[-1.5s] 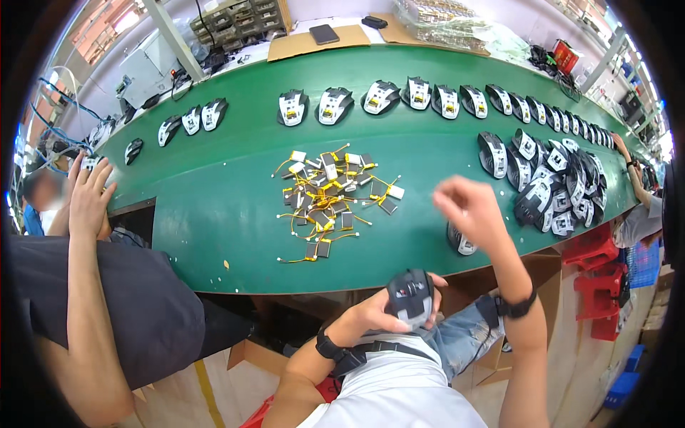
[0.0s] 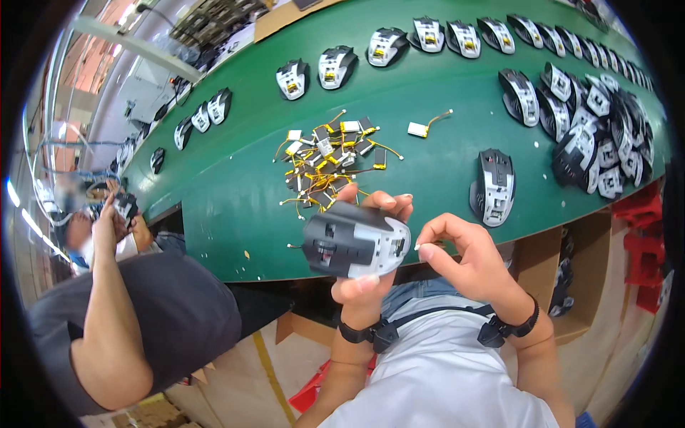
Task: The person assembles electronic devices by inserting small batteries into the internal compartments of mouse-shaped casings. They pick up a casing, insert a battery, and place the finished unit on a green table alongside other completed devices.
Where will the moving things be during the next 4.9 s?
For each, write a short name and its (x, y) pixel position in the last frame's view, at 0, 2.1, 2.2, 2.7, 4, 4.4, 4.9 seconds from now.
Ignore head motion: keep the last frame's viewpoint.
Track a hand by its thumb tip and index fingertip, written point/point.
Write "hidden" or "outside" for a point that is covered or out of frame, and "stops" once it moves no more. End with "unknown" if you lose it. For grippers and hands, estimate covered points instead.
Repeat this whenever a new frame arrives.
black and silver mouse casing: (355, 243) (381, 225) (379, 225) (377, 231) (386, 227) (383, 222) (371, 215)
small silver battery with yellow tape: hidden (444, 216) (423, 225) (413, 242) (411, 232) (412, 235) (403, 231)
left hand: (368, 283)/(349, 183) (371, 244)/(389, 185) (368, 244)/(387, 187) (380, 259)/(386, 188) (360, 234)/(396, 189) (362, 229)/(396, 186) (354, 231)/(388, 179)
right hand: (423, 252)/(423, 245) (444, 214)/(441, 201) (425, 230)/(419, 216) (418, 244)/(423, 241) (418, 252)/(421, 236) (432, 254)/(420, 239) (431, 254)/(417, 238)

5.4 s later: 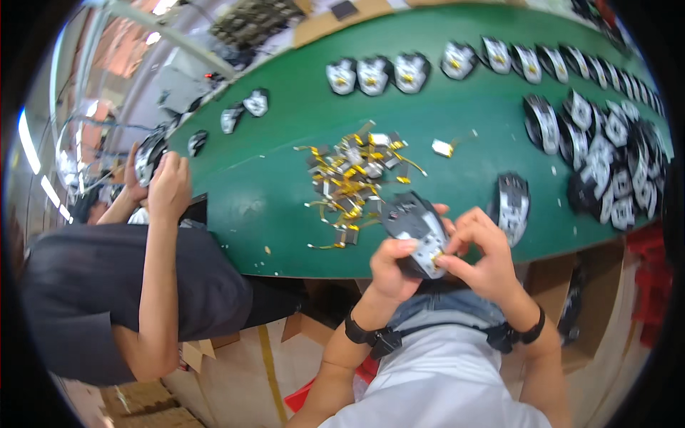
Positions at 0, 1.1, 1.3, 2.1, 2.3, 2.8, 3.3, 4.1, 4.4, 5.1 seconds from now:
black and silver mouse casing: (415, 233) (330, 92) stops
black and silver mouse casing: (256, 103) (256, 103) (256, 103) (266, 89) (229, 76) (404, 237) (436, 250) (470, 270) (460, 269) (443, 268)
small silver battery with yellow tape: (442, 148) (436, 148) (452, 170) hidden hidden hidden hidden hidden hidden hidden
left hand: (407, 243)/(440, 205) (297, 96)/(288, 94) (278, 106)/(268, 105) (284, 89)/(258, 90) (245, 81)/(247, 71) (379, 221)/(409, 200) (402, 259)/(411, 198) (427, 306)/(409, 221) (417, 310)/(402, 222) (412, 297)/(407, 219)
right hand: (440, 260)/(452, 247) (451, 150)/(463, 137) (446, 155)/(460, 151) (485, 221)/(480, 224) (481, 228)/(478, 229) (462, 251)/(465, 247) (457, 268)/(464, 269) (449, 266)/(459, 270) (447, 267)/(458, 270) (441, 270)/(445, 264)

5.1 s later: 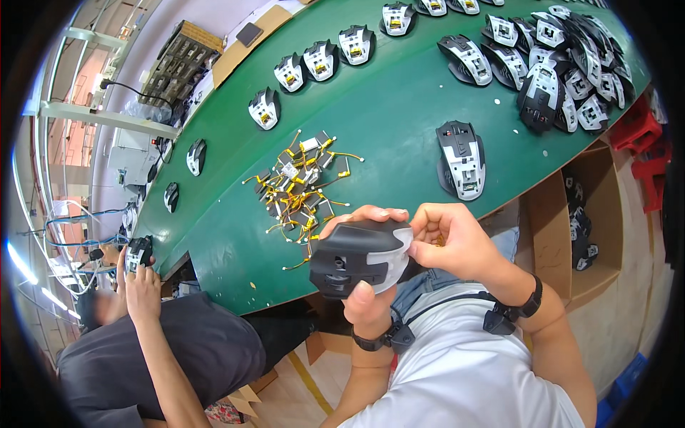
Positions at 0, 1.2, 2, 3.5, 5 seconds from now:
black and silver mouse casing: (361, 258) (351, 226) (356, 225) (370, 228) (285, 119)
left hand: (369, 291)/(343, 213) (332, 230)/(353, 190) (337, 226)/(356, 192) (319, 224)/(369, 186) (269, 118)/(282, 115)
right hand: (406, 250)/(410, 242) (406, 230)/(399, 221) (407, 246)/(401, 228) (411, 250)/(407, 233) (472, 220)/(464, 209)

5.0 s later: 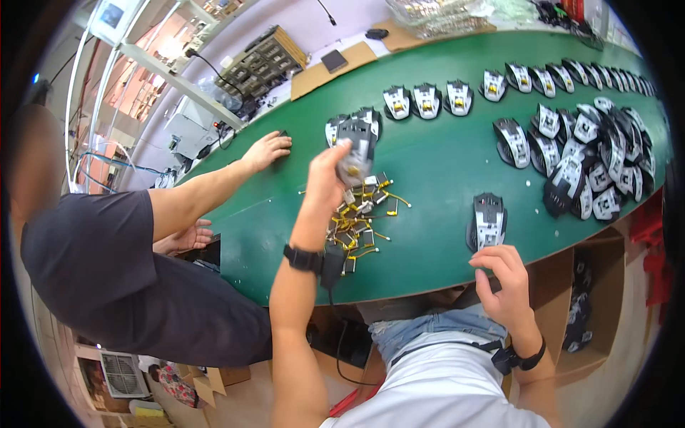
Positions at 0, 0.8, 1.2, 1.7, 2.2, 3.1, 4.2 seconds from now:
black and silver mouse casing: (355, 152) (307, 147) stops
black and silver mouse casing: (487, 223) (485, 220) (412, 285) (389, 291) (391, 275) (414, 252) (378, 270)
small silver battery with yellow tape: hidden hidden hidden (392, 201) (427, 210) (452, 211) hidden
left hand: (342, 147)/(352, 147) (413, 240)/(415, 210) (410, 290)/(444, 253) (384, 295)/(417, 257) (381, 276)/(418, 245) (423, 249)/(435, 234) (358, 255)/(404, 243)
right hand: (484, 273)/(480, 263) (475, 240)/(492, 198) (429, 283)/(417, 247) (426, 200)/(429, 198) (450, 215)/(447, 205) (480, 187)/(473, 190) (429, 287)/(423, 281)

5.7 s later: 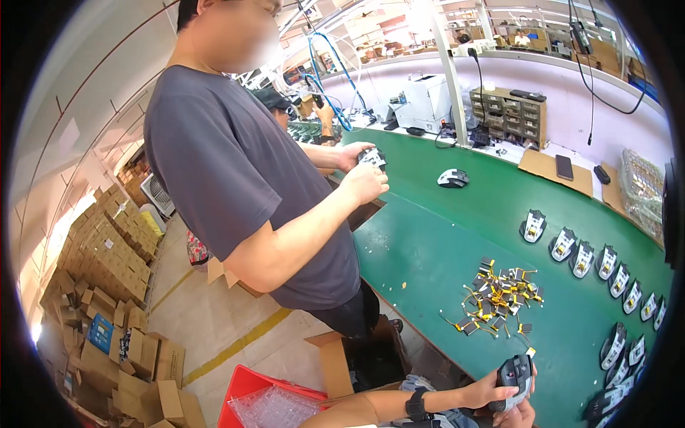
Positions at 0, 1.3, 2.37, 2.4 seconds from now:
black and silver mouse casing: (513, 382) (510, 377) (519, 338) (518, 337)
left hand: (513, 391)/(533, 371) (517, 377)/(535, 369) (510, 306)/(539, 324) (510, 307)/(539, 326)
right hand: (511, 407)/(508, 401) (509, 411)/(510, 403) (529, 372)/(539, 355) (525, 373)/(536, 358)

